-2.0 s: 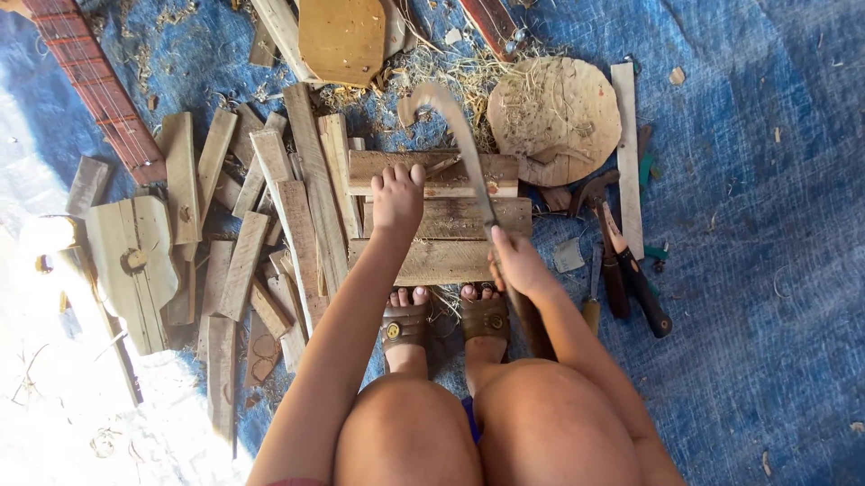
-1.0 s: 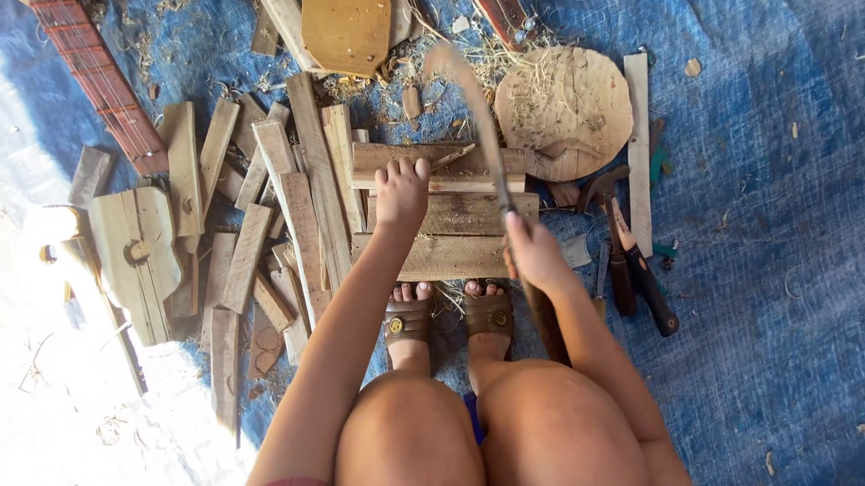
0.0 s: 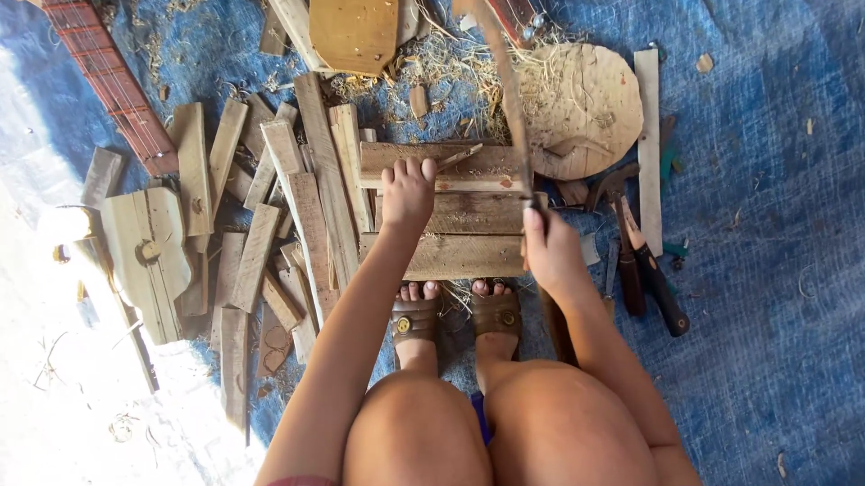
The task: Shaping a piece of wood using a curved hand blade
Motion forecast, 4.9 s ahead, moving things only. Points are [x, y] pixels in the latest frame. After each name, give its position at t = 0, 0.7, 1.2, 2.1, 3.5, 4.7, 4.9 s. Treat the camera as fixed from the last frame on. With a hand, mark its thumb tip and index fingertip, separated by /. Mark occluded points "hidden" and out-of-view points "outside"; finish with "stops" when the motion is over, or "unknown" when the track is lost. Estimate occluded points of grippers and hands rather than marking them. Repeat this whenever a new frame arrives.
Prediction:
curved billhook blade with long handle: [527, 182] [490, 206] [506, 190] [492, 209] [507, 194] [499, 213] [494, 209]
right hand: [525, 214]/[521, 238] [506, 223]/[489, 263] [511, 220]/[517, 239] [502, 230]/[496, 265] [506, 228]/[516, 243] [496, 235]/[502, 262] [502, 233]/[492, 267]

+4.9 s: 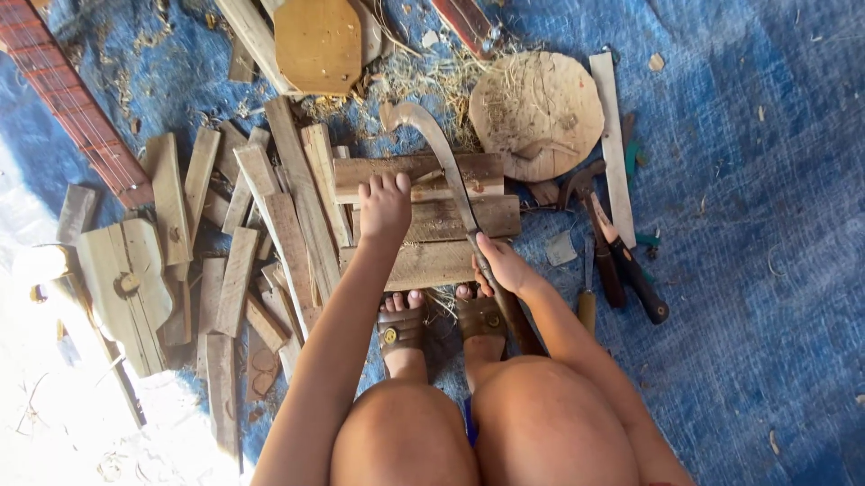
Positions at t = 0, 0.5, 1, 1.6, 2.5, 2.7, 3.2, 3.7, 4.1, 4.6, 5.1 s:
curved billhook blade with long handle: [468, 216] [481, 205] [470, 220] [472, 212] [466, 227] [466, 222] [470, 222] [469, 222] [482, 203] [470, 224] [474, 225]
right hand: [477, 238]/[471, 272] [484, 233]/[491, 246] [483, 236]/[473, 272] [478, 234]/[483, 264] [467, 248]/[477, 267] [469, 248]/[482, 265] [467, 248]/[482, 268] [471, 246]/[473, 273] [486, 237]/[493, 248] [477, 241]/[475, 277] [474, 250]/[491, 266]

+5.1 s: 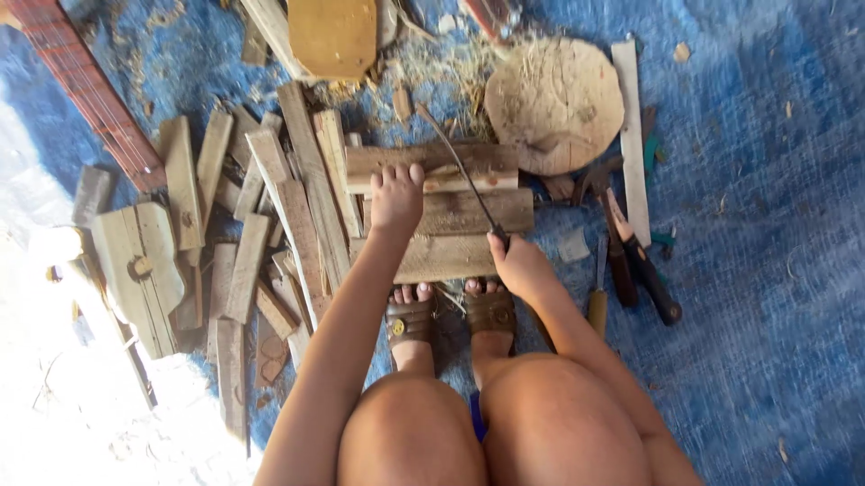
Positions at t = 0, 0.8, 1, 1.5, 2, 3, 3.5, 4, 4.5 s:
curved billhook blade with long handle: [488, 213] [503, 210] [497, 207] [492, 208] [495, 204] [487, 204] [492, 209] [498, 203] [501, 201]
right hand: [488, 238]/[503, 255] [502, 233]/[512, 239] [501, 234]/[506, 256] [503, 230]/[495, 263] [498, 231]/[502, 253] [498, 227]/[491, 259] [496, 231]/[501, 264] [506, 226]/[512, 249] [506, 231]/[518, 256]

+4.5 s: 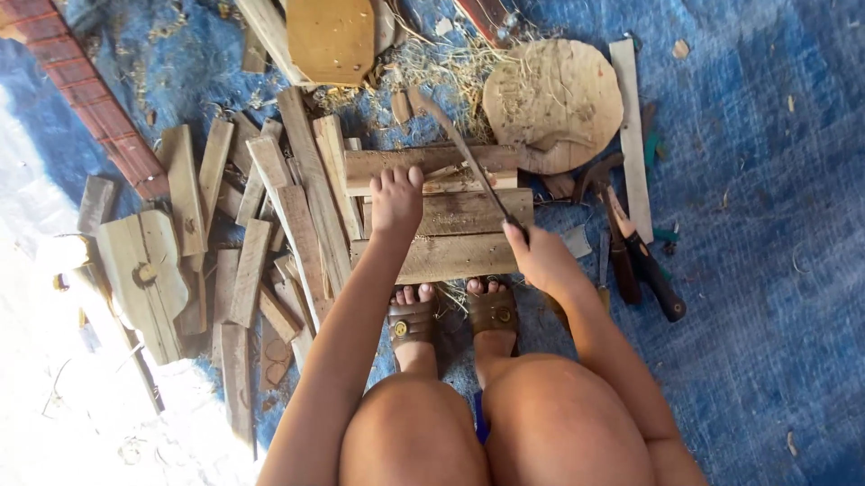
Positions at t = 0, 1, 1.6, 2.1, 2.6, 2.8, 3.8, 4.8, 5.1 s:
curved billhook blade with long handle: [501, 207] [491, 218] [526, 211] [520, 215] [499, 219] [499, 211] [520, 198] [526, 188] [500, 213]
left hand: [412, 188]/[413, 187] [414, 184]/[414, 184] [433, 203]/[406, 174] [434, 201]/[429, 179] [419, 191]/[416, 186] [419, 187]/[417, 185] [423, 186]/[423, 185] stops
right hand: [507, 236]/[519, 261] [501, 240]/[493, 272] [538, 228]/[517, 267] [529, 238]/[516, 273] [506, 239]/[507, 259] [507, 236]/[513, 253] [525, 230]/[524, 241] [529, 215]/[517, 243] [505, 233]/[509, 256]

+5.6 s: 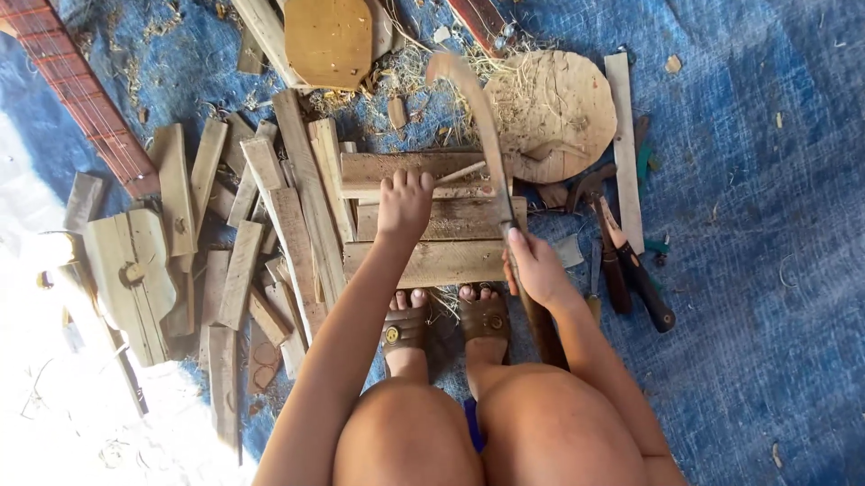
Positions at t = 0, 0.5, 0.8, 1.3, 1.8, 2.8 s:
curved billhook blade with long handle: [506, 207] [498, 222] [498, 218] [496, 228] [498, 217] [514, 197]
right hand: [511, 229]/[502, 260] [500, 237]/[502, 278] [510, 231]/[497, 271] [499, 243]/[506, 268] [510, 233]/[497, 273] [520, 227]/[510, 253]

